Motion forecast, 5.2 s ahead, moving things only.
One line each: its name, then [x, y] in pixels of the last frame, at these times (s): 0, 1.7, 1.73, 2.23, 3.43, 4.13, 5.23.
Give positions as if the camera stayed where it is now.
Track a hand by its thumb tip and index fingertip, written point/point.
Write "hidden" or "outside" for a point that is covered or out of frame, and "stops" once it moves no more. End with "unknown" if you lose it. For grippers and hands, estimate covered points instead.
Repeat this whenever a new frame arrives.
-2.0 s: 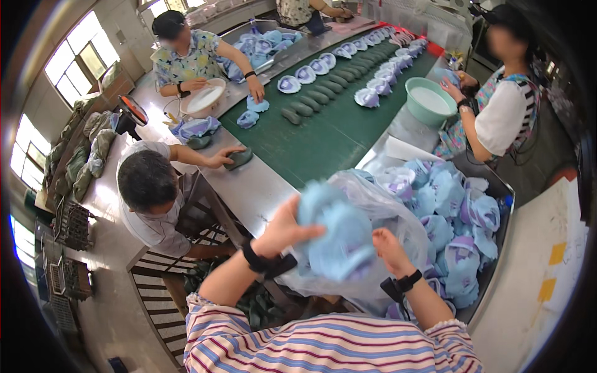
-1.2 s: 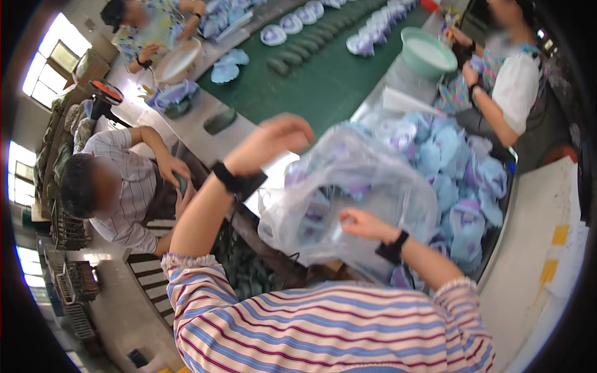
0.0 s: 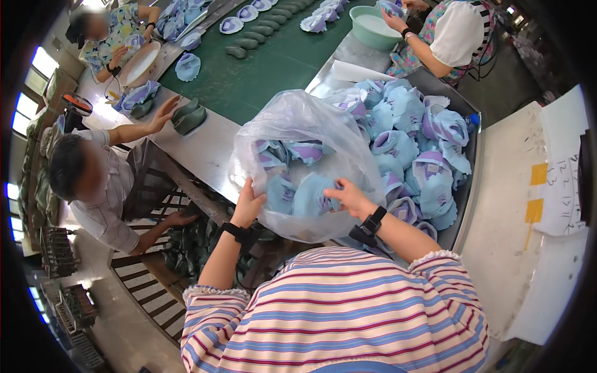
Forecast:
clear plastic bag: [303, 163] [298, 163] [297, 163] [292, 153] [333, 182] [325, 166] [360, 149]
large stack of blue shoe uppers: hidden hidden hidden hidden [300, 154] [243, 154] [312, 146]
left hand: [267, 197]/[261, 177] [287, 166]/[289, 159] [288, 170]/[291, 163] [280, 155]/[281, 154] [302, 185]/[288, 150] [237, 175]/[232, 154] [289, 156]/[272, 126]
right hand: [324, 191]/[326, 184] [317, 198]/[308, 180] [316, 194]/[307, 176] [328, 184]/[325, 161] [311, 195]/[324, 158] [403, 119]/[395, 115] [337, 189]/[347, 123]

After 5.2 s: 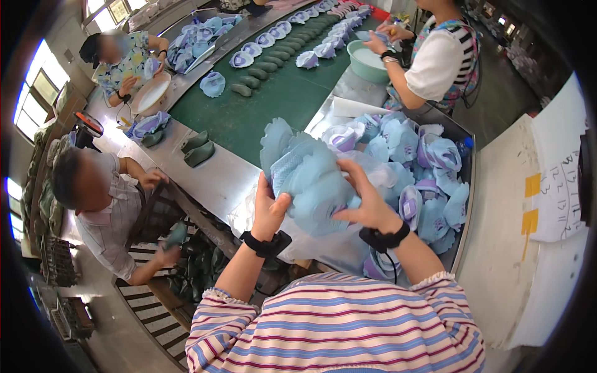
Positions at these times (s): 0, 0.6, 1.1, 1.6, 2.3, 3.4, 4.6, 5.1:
clear plastic bag: [359, 182] [359, 182] [359, 182] [359, 182] [359, 182] [359, 182] [359, 182] [283, 201]
large stack of blue shoe uppers: [312, 182] [324, 241] [310, 222] [324, 225] [301, 231] [432, 237] [328, 183] [236, 133]
stack of blue shoe uppers: hidden [273, 155] [283, 158] [291, 176] [286, 161] [363, 94] hidden hidden
left hand: [292, 191]/[277, 164] [247, 170]/[260, 155] [258, 175]/[275, 162] [267, 198]/[273, 173] [259, 171]/[275, 159] [368, 108]/[365, 101] [334, 187]/[323, 162] [224, 125]/[225, 128]
right hand: [335, 220]/[343, 160] [352, 256]/[348, 210] [340, 235]/[345, 227] [352, 236]/[355, 215] [350, 249]/[347, 234] [413, 266]/[432, 256] [358, 190]/[345, 158] [313, 195]/[311, 185]

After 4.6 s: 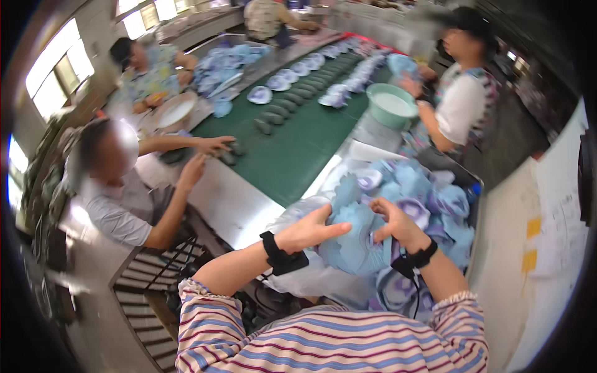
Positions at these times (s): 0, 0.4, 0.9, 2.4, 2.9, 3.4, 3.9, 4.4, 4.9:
clear plastic bag: [312, 261] [304, 241] [314, 229] [310, 249] [317, 246] stops
large stack of blue shoe uppers: [353, 233] [261, 169] [217, 104] [237, 126] [237, 126] [237, 126] hidden hidden hidden
stack of blue shoe uppers: hidden hidden hidden hidden [342, 247] [375, 211] [448, 216] [447, 200] [447, 200]
stack of blue shoe uppers: hidden hidden hidden hidden hidden [315, 244] [336, 237] [368, 239] [365, 255]
left hand: [355, 235]/[345, 209] [250, 160]/[250, 162] [208, 106]/[201, 104] [303, 241]/[299, 237] [314, 228]/[307, 215] [289, 258]/[295, 242] [291, 246]/[305, 221] [339, 257]/[347, 228] [316, 229]/[321, 218]
right hand: [374, 236]/[364, 205] [332, 237]/[330, 228] [339, 260]/[337, 255] [323, 260]/[321, 247] [346, 240]/[342, 243] [391, 204]/[376, 206] [465, 219]/[466, 213] [349, 261]/[369, 228] [359, 274]/[367, 229]

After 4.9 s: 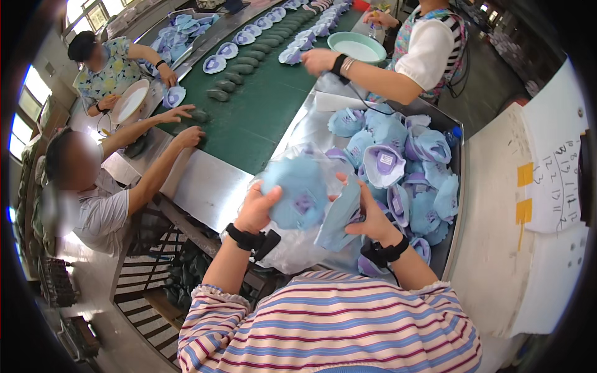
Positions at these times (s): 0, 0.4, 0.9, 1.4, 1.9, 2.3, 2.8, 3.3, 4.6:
clear plastic bag: [294, 228] [294, 228] [294, 228] [294, 228] [290, 205] [281, 198] stops
stack of blue shoe uppers: [340, 216] [358, 206] [358, 189] [163, 85] [178, 103] stops
blue shoe upper: [295, 192] [295, 136] hidden hidden hidden hidden hidden hidden hidden
blue shoe upper with purple laces: hidden hidden hidden hidden hidden hidden [273, 166] [274, 189] [285, 199]
stack of blue shoe uppers: hidden hidden hidden hidden hidden hidden [325, 146] [342, 172] [348, 206]
left hand: [284, 192]/[290, 178] [288, 131]/[288, 125] [349, 191]/[356, 181] [188, 100]/[191, 99] [280, 181]/[280, 171] [296, 205]/[294, 177] [261, 177]/[266, 162] [255, 170]/[263, 165] [279, 185]/[289, 173]
right hand: [341, 235]/[342, 184] [359, 215]/[367, 182] [367, 198]/[373, 176] [313, 226]/[304, 219] [319, 174]/[316, 154] [299, 174]/[293, 170] [335, 151]/[328, 141] [351, 156]/[342, 142] [361, 192]/[347, 181]

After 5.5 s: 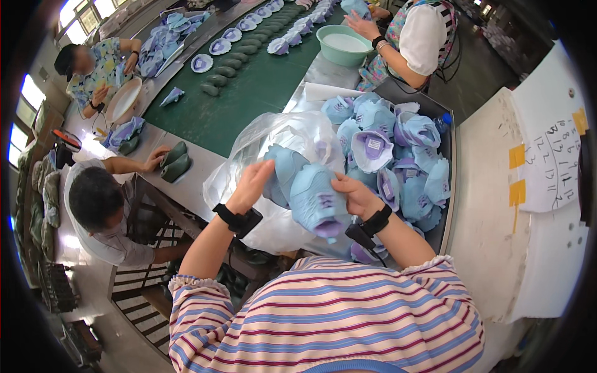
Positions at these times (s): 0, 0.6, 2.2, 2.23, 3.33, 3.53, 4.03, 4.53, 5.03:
clear plastic bag: [266, 182] [266, 182] [281, 187] [285, 187] [386, 350] [395, 360] [388, 355] outside outside
blue shoe upper with purple laces: [283, 174] [267, 170] hidden hidden hidden hidden hidden hidden hidden
stack of blue shoe uppers: [319, 200] [363, 154] hidden hidden hidden hidden hidden hidden hidden
left hand: [278, 171]/[281, 167] [249, 164]/[253, 159] [270, 193]/[278, 169] [276, 205]/[286, 174] [393, 366]/[397, 361] outside/[417, 370] [403, 367]/[407, 366] outside outside
right hand: [336, 179]/[320, 173] [381, 138]/[377, 134] [305, 224]/[300, 211] [299, 239]/[292, 224] outside/[391, 355] [380, 372]/[405, 356] [369, 359]/[383, 353] outside outside

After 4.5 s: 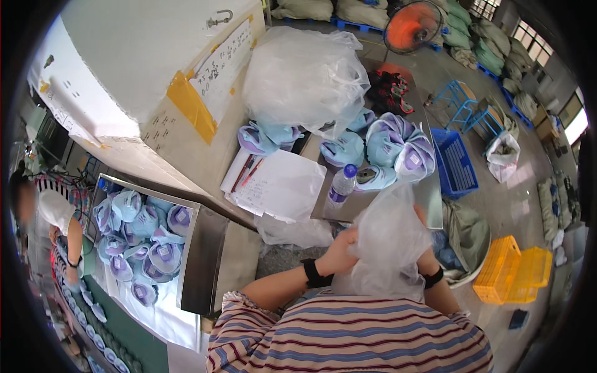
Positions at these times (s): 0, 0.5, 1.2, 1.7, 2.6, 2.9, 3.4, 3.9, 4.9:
clear plastic bag: [387, 244] [428, 142] [289, 116] hidden hidden hidden hidden hidden hidden
bundle of white plastic bags: [306, 79] [306, 79] [306, 79] [304, 60] [434, 48] [418, 50] [381, 83] [375, 84] [383, 87]
left hand: [369, 254]/[375, 234] [437, 185]/[432, 146] [292, 117]/[279, 85] [292, 58]/[281, 27] [409, 24]/outside [395, 38]/[403, 13] [261, 259]/[251, 249] [273, 249]/[265, 240] [356, 302]/[344, 295]
right hand: [400, 234]/[413, 203] [417, 173]/[426, 129] [306, 116]/[295, 114] [261, 97]/[253, 90] [407, 60]/[396, 45] [390, 57]/[379, 43] [380, 87]/[374, 83] [386, 73]/[383, 73] [369, 170]/[366, 165]

